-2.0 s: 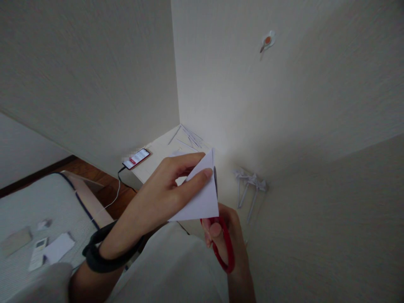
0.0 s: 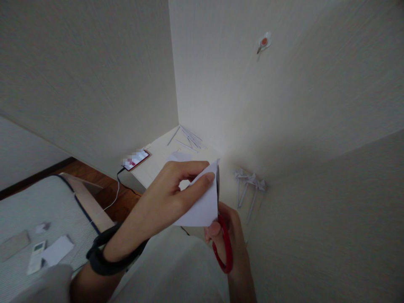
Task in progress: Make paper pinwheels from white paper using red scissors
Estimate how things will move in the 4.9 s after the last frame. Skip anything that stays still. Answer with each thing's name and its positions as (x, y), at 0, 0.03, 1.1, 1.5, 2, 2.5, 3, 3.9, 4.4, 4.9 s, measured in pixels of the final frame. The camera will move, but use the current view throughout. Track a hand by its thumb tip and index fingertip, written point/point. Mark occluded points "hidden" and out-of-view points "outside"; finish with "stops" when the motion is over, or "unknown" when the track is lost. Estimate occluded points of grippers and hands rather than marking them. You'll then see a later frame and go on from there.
red-handled scissors: (220, 221) (220, 221) (220, 222) (219, 219) (221, 221) (221, 223) (220, 222) (222, 221) (221, 221) (227, 208)
white paper sheet: (197, 200) (197, 200) (197, 203) (196, 198) (196, 205) (196, 207) (195, 208) (197, 210) (196, 210) (195, 203)
left hand: (216, 175)/(204, 200) (215, 175)/(204, 199) (213, 174)/(206, 197) (212, 168)/(201, 193) (215, 174)/(201, 198) (215, 173)/(202, 198) (213, 173)/(199, 199) (215, 175)/(200, 201) (213, 175)/(200, 201) (212, 174)/(198, 194)
right hand: (212, 225)/(205, 232) (212, 225)/(205, 232) (208, 223)/(204, 234) (206, 222)/(205, 232) (213, 224)/(205, 236) (214, 224)/(206, 235) (211, 227)/(205, 237) (213, 224)/(204, 233) (212, 224)/(205, 236) (223, 207)/(214, 222)

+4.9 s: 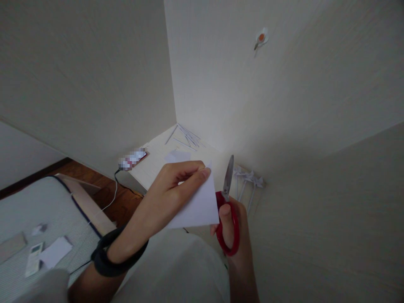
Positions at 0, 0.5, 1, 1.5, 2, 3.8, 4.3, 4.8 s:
red-handled scissors: (225, 205) (243, 205) (223, 213) (234, 210) (225, 217) (214, 220) (215, 221) (216, 216)
white paper sheet: (193, 200) (195, 225) (190, 237) (188, 227) (187, 225) (185, 231) stops
left hand: (210, 171)/(196, 191) (219, 189)/(207, 214) (210, 186)/(196, 220) (203, 182)/(203, 210) (205, 183)/(201, 213) (206, 181)/(194, 209) stops
right hand: (221, 203)/(213, 218) (236, 206)/(220, 214) (214, 220)/(209, 222) (242, 228)/(216, 220) (221, 229)/(211, 229) (205, 223)/(195, 226) (199, 222)/(197, 228) (206, 218)/(204, 230)

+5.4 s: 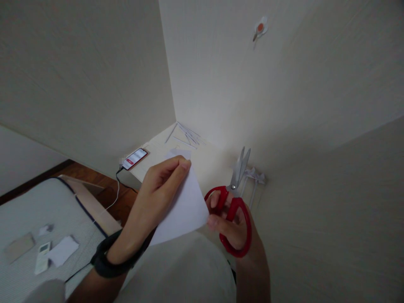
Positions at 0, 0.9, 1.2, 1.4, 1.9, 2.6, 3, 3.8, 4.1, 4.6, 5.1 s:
red-handled scissors: (232, 199) (241, 197) (240, 197) (243, 196) (246, 192) (247, 196) (232, 196) (224, 191) (224, 189) (222, 190) (216, 199)
white paper sheet: (180, 206) (199, 194) (192, 191) (188, 191) (193, 196) (200, 211) (196, 209) (197, 207) (203, 210) (197, 214) (195, 218)
left hand: (189, 163)/(184, 184) (202, 212)/(202, 176) (191, 188)/(194, 187) (188, 189)/(187, 183) (196, 193)/(192, 192) (204, 197)/(202, 196) (204, 201)/(201, 199) (199, 199)/(205, 191) (201, 201)/(209, 187) (198, 205)/(207, 187) (197, 209)/(202, 184)
right hand: (204, 221)/(211, 209) (210, 207)/(224, 201) (210, 206)/(223, 200) (212, 204)/(225, 201) (220, 197)/(228, 196) (216, 201)/(226, 198) (208, 202)/(216, 202) (204, 203)/(212, 197) (210, 197)/(212, 196) (199, 211)/(209, 198) (196, 213)/(205, 203)

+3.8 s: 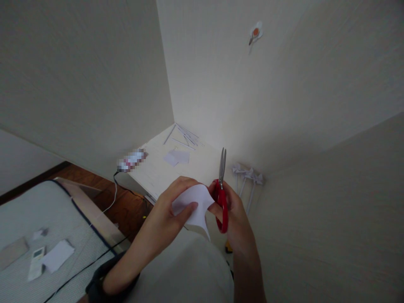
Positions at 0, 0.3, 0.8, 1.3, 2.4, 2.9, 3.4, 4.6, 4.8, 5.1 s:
red-handled scissors: (222, 191) (222, 189) (219, 190) (214, 198) (240, 191) (242, 191) (240, 192) (240, 195) (244, 190) (244, 192)
white paper sheet: (195, 207) (201, 210) (196, 214) (193, 218) (210, 194) (217, 189) (209, 192) (214, 191) (212, 188) (210, 202)
left hand: (197, 199)/(203, 191) (199, 201)/(207, 187) (196, 205)/(205, 186) (196, 208)/(201, 184) (201, 203)/(200, 203) (201, 196)/(199, 187) (203, 194)/(197, 187) (200, 192)/(200, 194) (198, 191)/(195, 191) (200, 201)/(202, 204)
right hand: (202, 202)/(210, 196) (209, 197)/(210, 196) (198, 211)/(207, 198) (194, 213)/(203, 203) (214, 197)/(225, 191) (213, 197)/(226, 191) (214, 197)/(225, 192) (206, 197)/(221, 185) (223, 194)/(229, 185) (223, 195)/(234, 192)

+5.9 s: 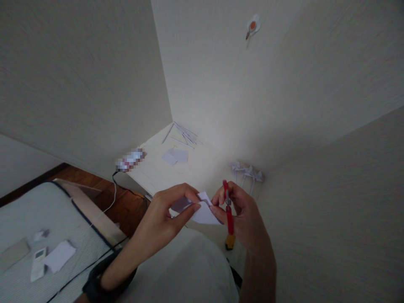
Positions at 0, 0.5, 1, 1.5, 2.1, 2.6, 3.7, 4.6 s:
red-handled scissors: (229, 205) (228, 207) (226, 203) (227, 203) (229, 205) (231, 206) (246, 205) (239, 206)
white paper sheet: (201, 210) (200, 219) (202, 217) (202, 220) (201, 224) (202, 225) (193, 202) (193, 203)
left hand: (200, 202)/(198, 210) (200, 204)/(199, 212) (199, 204)/(203, 209) (201, 206)/(203, 211) (202, 206)/(205, 212) (201, 208)/(205, 210) (204, 203)/(196, 193) (203, 200)/(193, 186)
right hand: (209, 208)/(220, 203) (210, 210)/(219, 206) (205, 202)/(218, 200) (205, 203)/(218, 202) (207, 208)/(219, 205) (207, 209)/(221, 207) (213, 199)/(226, 205) (208, 202)/(222, 203)

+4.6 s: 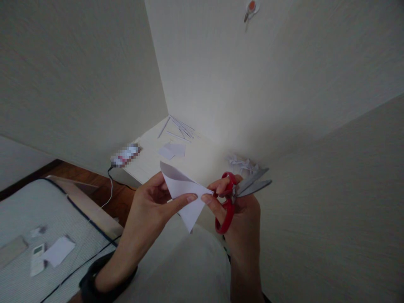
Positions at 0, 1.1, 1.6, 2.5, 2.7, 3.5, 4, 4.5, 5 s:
red-handled scissors: (234, 196) (241, 194) (239, 193) (243, 193) (242, 193) (237, 195) (228, 195) (223, 192) (219, 195)
white paper sheet: (187, 195) (191, 195) (192, 192) (191, 195) (190, 194) (188, 192) (185, 195) (181, 193) (180, 190)
left hand: (198, 192)/(188, 179) (183, 200)/(176, 180) (183, 195)/(173, 184) (183, 200)/(176, 183) (181, 198)/(170, 188) (183, 192)/(173, 170) (179, 187)/(172, 187) (173, 181)/(170, 187) (176, 179)/(167, 181)
right hand: (204, 194)/(217, 194) (206, 192)/(223, 195) (208, 190)/(223, 194) (209, 190)/(223, 194) (206, 192)/(223, 195) (204, 193)/(219, 195) (202, 190)/(213, 195) (196, 190)/(210, 195) (196, 193)/(209, 197)

